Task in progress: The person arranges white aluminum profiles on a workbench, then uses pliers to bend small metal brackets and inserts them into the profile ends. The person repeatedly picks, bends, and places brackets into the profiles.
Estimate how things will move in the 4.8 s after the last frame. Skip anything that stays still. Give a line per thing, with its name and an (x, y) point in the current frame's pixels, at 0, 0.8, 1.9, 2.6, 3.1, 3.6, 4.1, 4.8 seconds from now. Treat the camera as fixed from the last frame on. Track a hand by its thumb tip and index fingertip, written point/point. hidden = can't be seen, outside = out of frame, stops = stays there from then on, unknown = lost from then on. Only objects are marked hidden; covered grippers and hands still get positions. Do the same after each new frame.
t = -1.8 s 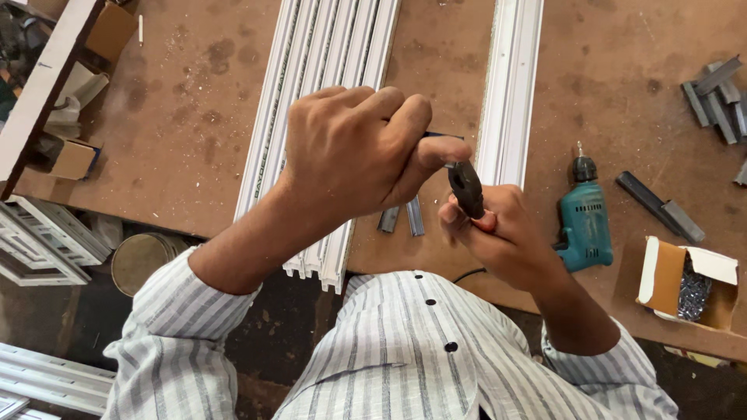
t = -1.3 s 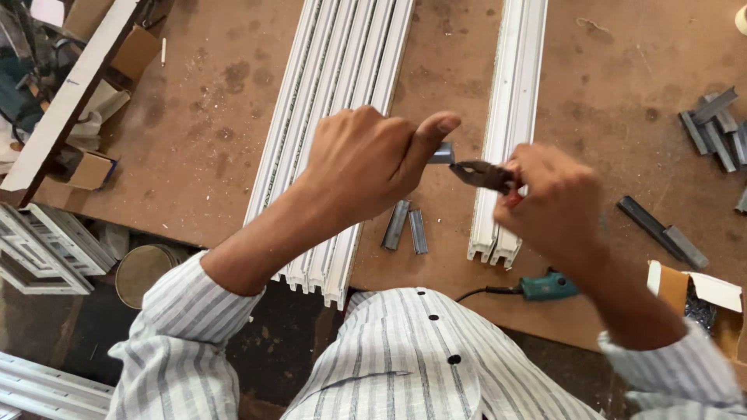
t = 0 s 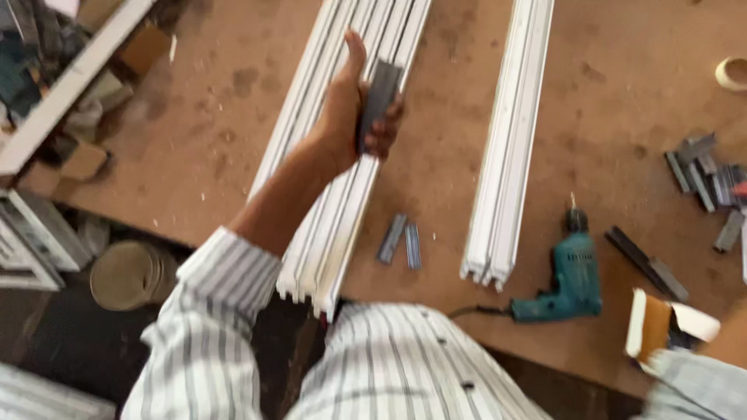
red-handled pliers: hidden (476, 273) (486, 250) (419, 262) (463, 218) (399, 201) (381, 219) (369, 207)
gray metal channel bracket: (378, 105) (323, 108) (357, 172) (381, 215) (274, 223) (230, 310) (245, 277) (242, 279)
left hand: (344, 45)/(374, 111) (269, 66)/(328, 100) (317, 122)/(371, 179) (348, 174)/(403, 205) (281, 220)/(283, 220) (232, 300)/(231, 299) (233, 265)/(244, 278) (240, 277)/(245, 278)
right hand: (686, 128)/(675, 141) (482, 254)/(437, 258) (447, 260)/(441, 265) (397, 284)/(403, 283) (436, 222)/(438, 228) (383, 208)/(392, 210) (363, 224)/(371, 227) (353, 214)/(357, 218)

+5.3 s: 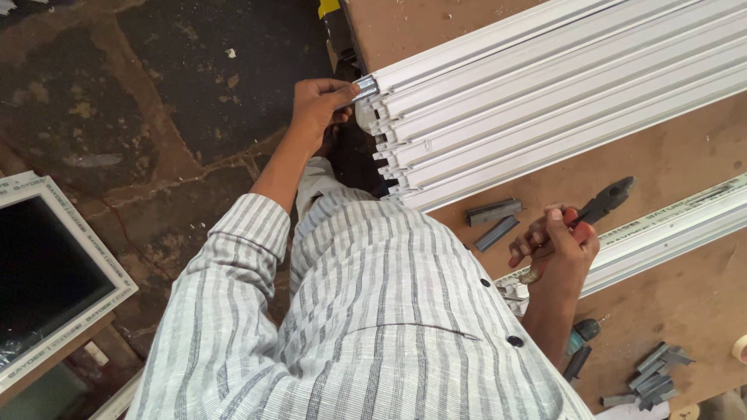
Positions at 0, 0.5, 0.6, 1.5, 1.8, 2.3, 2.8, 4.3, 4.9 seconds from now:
red-handled pliers: (577, 224) (564, 216) (565, 215) (563, 221) (564, 224) (560, 228) (556, 227) (563, 330) (543, 361)
gray metal channel bracket: (361, 90) (358, 88) (357, 89) (375, 81) (374, 81) (373, 79) (373, 79) hidden hidden
left hand: (357, 89)/(355, 91) (360, 87)/(347, 86) (364, 85)/(348, 82) (360, 45)/(374, 35) (376, 88)/(370, 64) (377, 84)/(364, 77) (374, 84)/(368, 73) (468, 232)/(475, 219) (481, 250)/(490, 212)
right hand: (553, 210)/(548, 213) (540, 204)/(539, 209) (541, 203)/(539, 209) (538, 210)/(539, 216) (539, 213)/(541, 220) (533, 216)/(536, 222) (531, 217)/(534, 223) (586, 331)/(567, 293) (559, 372)/(537, 325)

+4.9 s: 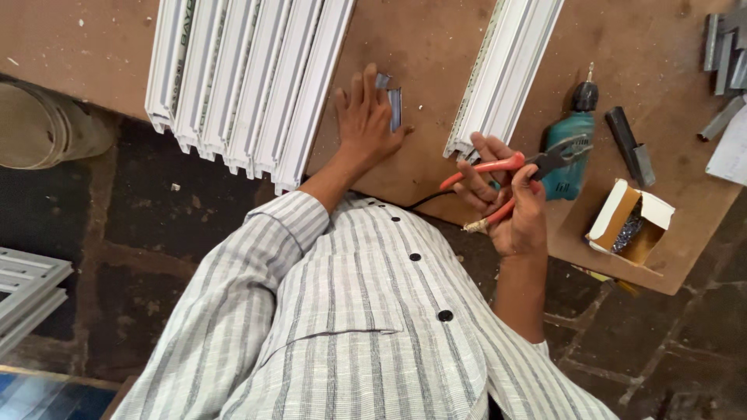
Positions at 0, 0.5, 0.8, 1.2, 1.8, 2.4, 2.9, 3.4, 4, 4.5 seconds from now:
red-handled pliers: (523, 170) (530, 159) (534, 150) (522, 147) (417, 138) (401, 140) (406, 151) (419, 158) (422, 165) (423, 158)
gray metal channel bracket: (394, 110) (397, 115) (399, 100) (403, 68) (345, 12) (321, 26) (350, 54) (373, 66) (378, 66) (367, 44)
left hand: (409, 130)/(378, 92) (393, 127)/(385, 112) (403, 127)/(403, 104) (414, 57)/(412, 54) outside/(334, 5) outside/(312, 22) outside/(350, 55) outside/(369, 68) outside/(376, 72) outside/(366, 53)
right hand: (537, 166)/(495, 143) (544, 152)/(491, 140) (546, 144)/(494, 133) (521, 138)/(481, 136) (400, 146)/(394, 152) (382, 144)/(372, 144) (388, 157)/(378, 158) (400, 163)/(390, 168) stops

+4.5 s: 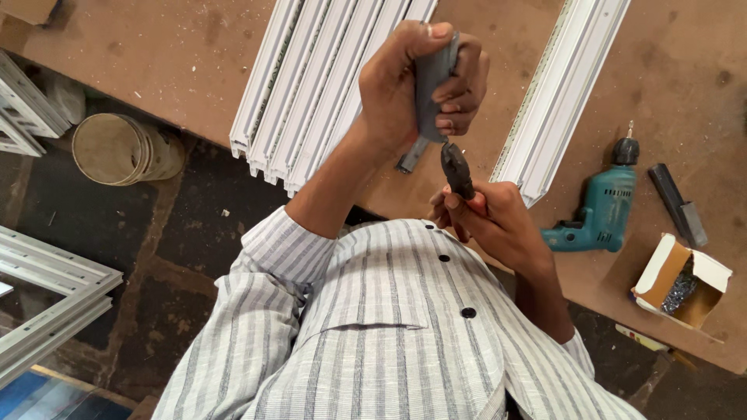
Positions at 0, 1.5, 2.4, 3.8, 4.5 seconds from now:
red-handled pliers: (466, 192) (457, 194) (496, 176) (471, 165) (530, 140)
gray metal channel bracket: (434, 87) (486, 102) (469, 73) (440, 74) (414, 61)
left hand: (432, 23)/(429, 97) (513, 106)/(481, 134) outside/(446, 68) (409, 3)/(418, 68) outside/(394, 44)
right hand: (446, 198)/(438, 203) (431, 203)/(450, 221) (453, 180)/(476, 187) (428, 192)/(451, 182) (541, 129)/(542, 133)

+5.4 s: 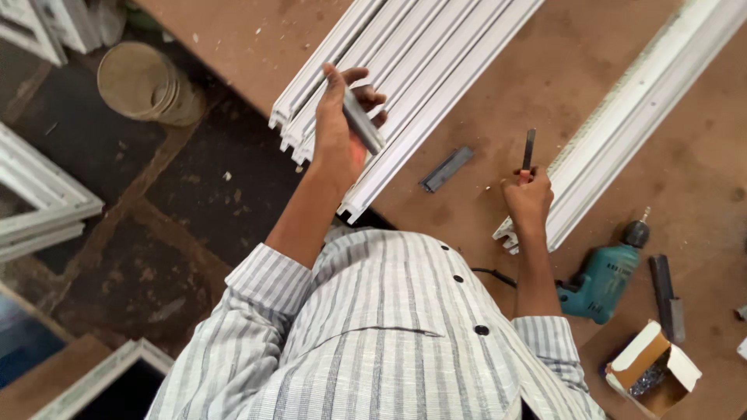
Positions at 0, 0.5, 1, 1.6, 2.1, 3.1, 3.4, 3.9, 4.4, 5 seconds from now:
red-handled pliers: (526, 170) (503, 159) (515, 179) (575, 177) (555, 197) (523, 223) (522, 227) (527, 228) (516, 243) (509, 244)
gray metal channel bracket: (360, 119) (315, 168) (337, 167) (360, 130) (410, 133) (464, 164) (470, 172) (469, 172) (473, 204) (454, 217)
left hand: (324, 64)/(363, 71) (290, 130)/(298, 126) (337, 136)/(356, 127) (381, 118)/(379, 113) (426, 152)/(441, 107) (480, 181)/(503, 145) (480, 169)/(512, 157) (478, 168)/(508, 163) (461, 154)/(440, 174) (463, 168)/(444, 179)
right hand: (508, 183)/(519, 176) (493, 164)/(511, 162) (513, 172)/(505, 167) (590, 186)/(579, 171) (565, 203)/(535, 187) (501, 236)/(494, 224) (504, 239)/(494, 229) (506, 243)/(508, 234) (483, 258)/(501, 258) (497, 238)/(502, 233)

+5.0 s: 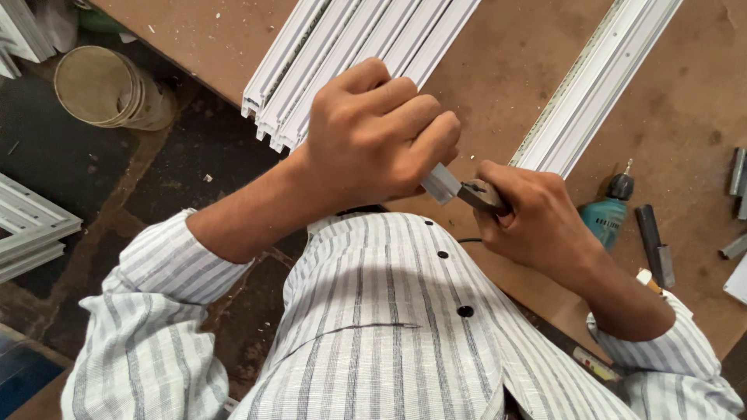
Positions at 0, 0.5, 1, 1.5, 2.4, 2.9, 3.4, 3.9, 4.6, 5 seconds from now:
red-handled pliers: (495, 203) (500, 211) (507, 172) (496, 189) (482, 203) (513, 228) (474, 218) (478, 206) stops
gray metal channel bracket: (432, 175) (451, 180) (453, 133) (447, 138) (409, 115) (410, 109) (426, 123) (446, 145) (455, 154) (454, 147)
left hand: (436, 121)/(417, 134) (471, 178)/(454, 168) (419, 90)/(411, 113) (424, 85)/(408, 115) (413, 107)/(395, 93) (419, 101)/(396, 88) (436, 97)/(409, 89) (434, 109)/(408, 109) (444, 99)/(406, 120) (442, 97)/(403, 118)
right hand: (483, 199)/(487, 192) (480, 198)/(485, 194) (500, 177)/(509, 171) (481, 210)/(491, 204) (488, 197)/(460, 188) (479, 242)/(449, 199) (450, 241)/(438, 229) (455, 213)/(453, 215) (463, 215)/(456, 216) (461, 204)/(446, 192)

